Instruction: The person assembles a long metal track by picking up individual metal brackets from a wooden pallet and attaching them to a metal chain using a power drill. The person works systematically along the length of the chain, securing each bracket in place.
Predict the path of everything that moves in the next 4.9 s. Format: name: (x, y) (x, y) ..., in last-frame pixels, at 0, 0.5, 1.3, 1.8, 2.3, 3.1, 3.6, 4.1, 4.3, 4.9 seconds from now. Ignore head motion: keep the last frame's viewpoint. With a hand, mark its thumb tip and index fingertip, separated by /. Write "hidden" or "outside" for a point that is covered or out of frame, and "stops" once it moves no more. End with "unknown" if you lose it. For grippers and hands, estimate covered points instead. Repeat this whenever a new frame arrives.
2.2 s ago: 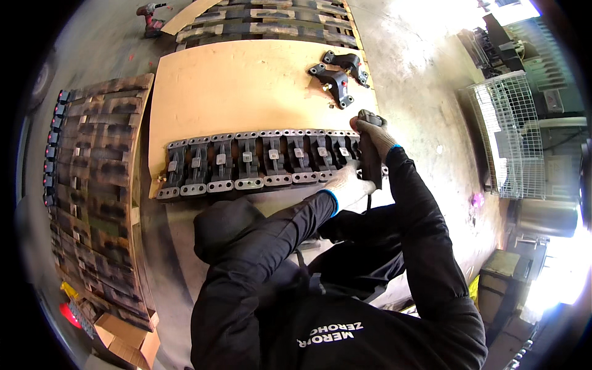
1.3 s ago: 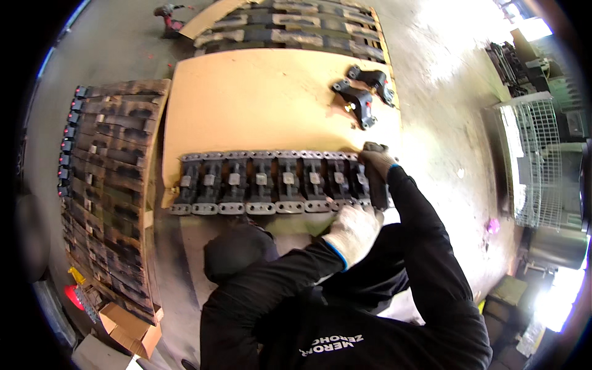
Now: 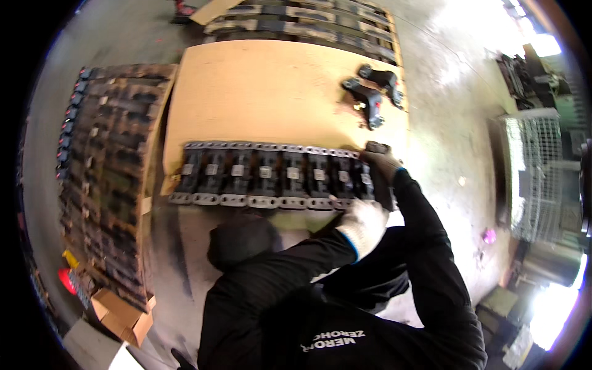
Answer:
black corded angle grinder: (380, 177) (378, 178) (370, 177) (377, 178) (391, 180) (387, 182) (396, 184) stops
left hand: (378, 222)/(377, 216) (372, 229)/(373, 220) (366, 228)/(369, 219) (366, 234)/(373, 219) (368, 233)/(374, 218) (373, 231)/(378, 218) stops
right hand: (367, 164)/(373, 152) (361, 157)/(381, 148) (353, 156)/(371, 147) (362, 156)/(373, 147) (375, 157)/(393, 150) (375, 157)/(390, 153) (384, 158)/(401, 155) (379, 157)/(394, 151) (380, 156)/(395, 152) (387, 158)/(400, 156)

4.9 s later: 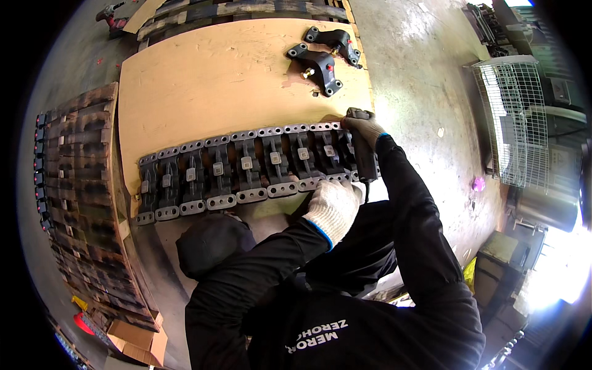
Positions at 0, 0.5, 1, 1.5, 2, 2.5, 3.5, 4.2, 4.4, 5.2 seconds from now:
black corded angle grinder: (363, 145) (366, 144) (366, 145) (369, 148) (374, 147) (374, 145) (380, 145) (383, 146) (391, 145) (399, 153)
left hand: (342, 207)/(345, 193) (338, 208)/(342, 192) (337, 208)/(340, 193) (336, 207)/(339, 193) (336, 206)/(339, 191) (336, 208)/(338, 194) (335, 208)/(337, 193) (328, 206)/(333, 187) (330, 205)/(335, 188) (314, 155)/(312, 136)
right hand: (346, 122)/(363, 116) (348, 121)/(365, 115) (350, 121)/(367, 116) (354, 122)/(368, 119) (362, 122)/(376, 119) (359, 120)/(375, 116) (365, 121)/(380, 117) (370, 120)/(373, 123) (376, 119)/(379, 122) (385, 128)/(394, 126)

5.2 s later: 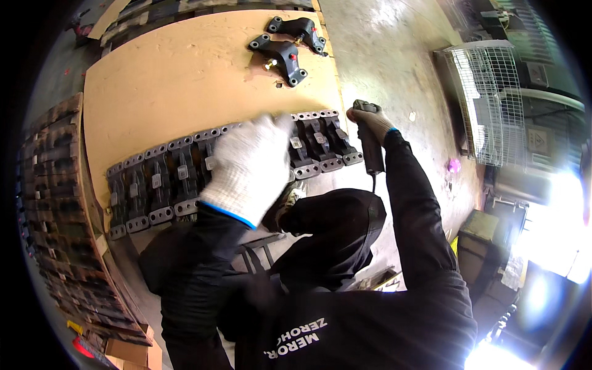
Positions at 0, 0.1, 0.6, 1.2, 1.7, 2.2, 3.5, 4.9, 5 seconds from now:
black corded angle grinder: (369, 138) (379, 147) (379, 181) (383, 183) (385, 187) (379, 189) stops
left hand: (275, 148)/(273, 128) (261, 124)/(256, 101) (239, 113)/(236, 82) (247, 112)/(245, 82) (244, 115)/(243, 85) (249, 114)/(249, 84) (245, 116)/(243, 87) (236, 119)/(235, 88) (232, 120)/(231, 89)
right hand: (352, 114)/(362, 111) (361, 124)/(371, 117) (359, 160)/(369, 145) (364, 161)/(376, 147) (367, 165)/(384, 149) (364, 170)/(380, 152) (364, 165)/(381, 150) stops

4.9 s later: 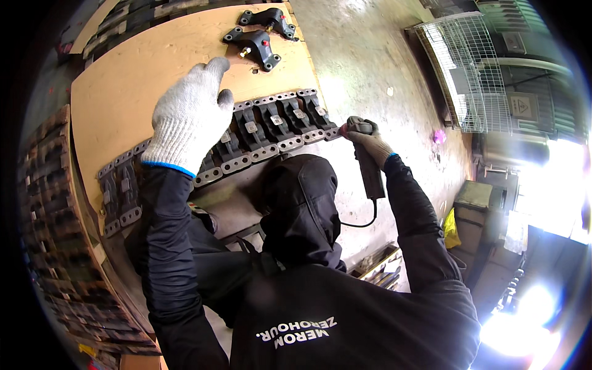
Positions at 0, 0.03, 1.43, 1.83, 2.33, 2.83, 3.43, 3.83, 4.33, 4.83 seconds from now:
black corded angle grinder: (367, 158) (370, 159) (378, 163) (373, 162) (361, 158) (355, 162) (353, 158) (352, 160) (352, 160) (343, 159)
left hand: (230, 91)/(229, 66) (227, 92)/(225, 66) (233, 91)/(231, 66) (234, 92)/(231, 67) (229, 95)/(225, 69) (230, 96)/(228, 71) (219, 99)/(216, 74) (219, 103)/(216, 75) (216, 103)/(212, 77) (212, 104)/(209, 77)
right hand: (354, 137)/(371, 126) (352, 136)/(368, 125) (361, 139)/(373, 132) (353, 139)/(369, 127) (339, 135)/(356, 121) (331, 142)/(345, 125) (324, 140)/(341, 119) (324, 142)/(339, 120) (325, 141)/(341, 120) (315, 142)/(331, 121)

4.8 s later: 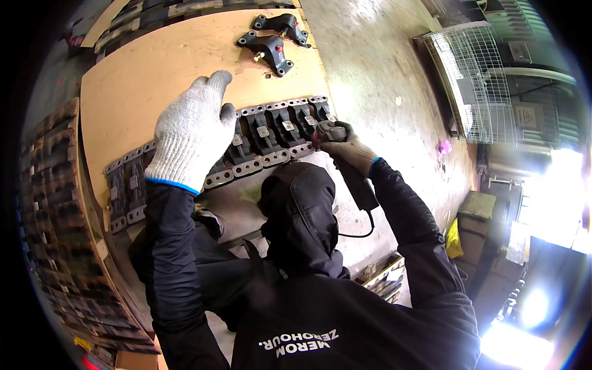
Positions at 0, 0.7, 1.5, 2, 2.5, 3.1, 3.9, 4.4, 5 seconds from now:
black corded angle grinder: (349, 166) (366, 173) (365, 172) (365, 165) (357, 164) (354, 163) (363, 166) (353, 175) (348, 175)
left hand: (223, 107)/(219, 80) (242, 103)/(241, 77) (226, 105)/(223, 77) (231, 104)/(228, 79) (227, 104)/(224, 77) (221, 106)/(218, 79) (228, 103)/(226, 78) (265, 98)/(264, 74) (284, 76)/(278, 56)
right hand: (321, 148)/(337, 128) (341, 153)/(356, 134) (343, 148)/(359, 134) (341, 142)/(358, 128) (331, 140)/(349, 126) (327, 141)/(345, 126) (341, 142)/(353, 130) (331, 152)/(346, 136) (317, 153)/(339, 130)

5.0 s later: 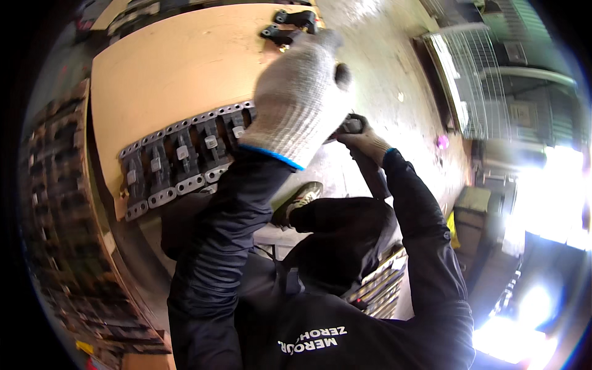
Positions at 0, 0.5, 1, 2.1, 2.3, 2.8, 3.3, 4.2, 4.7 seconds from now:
black corded angle grinder: (364, 159) (360, 159) (356, 161) (352, 158) (355, 156) (359, 157) (360, 157) (365, 157) (362, 161)
left hand: (338, 63)/(331, 45) (358, 179)/(340, 181) (358, 165)/(349, 173) (358, 162)/(349, 169) (359, 161)/(349, 164) (362, 160)/(354, 163) (364, 163)/(356, 164) (369, 166)/(363, 163) (368, 175)/(356, 172)
right hand: (338, 138)/(353, 119) (337, 137)/(349, 124) (331, 143)/(347, 126) (323, 136)/(342, 122) (327, 135)/(343, 122) (334, 133)/(352, 119) (336, 133)/(351, 123) (344, 132)/(355, 125) (340, 138)/(353, 124)

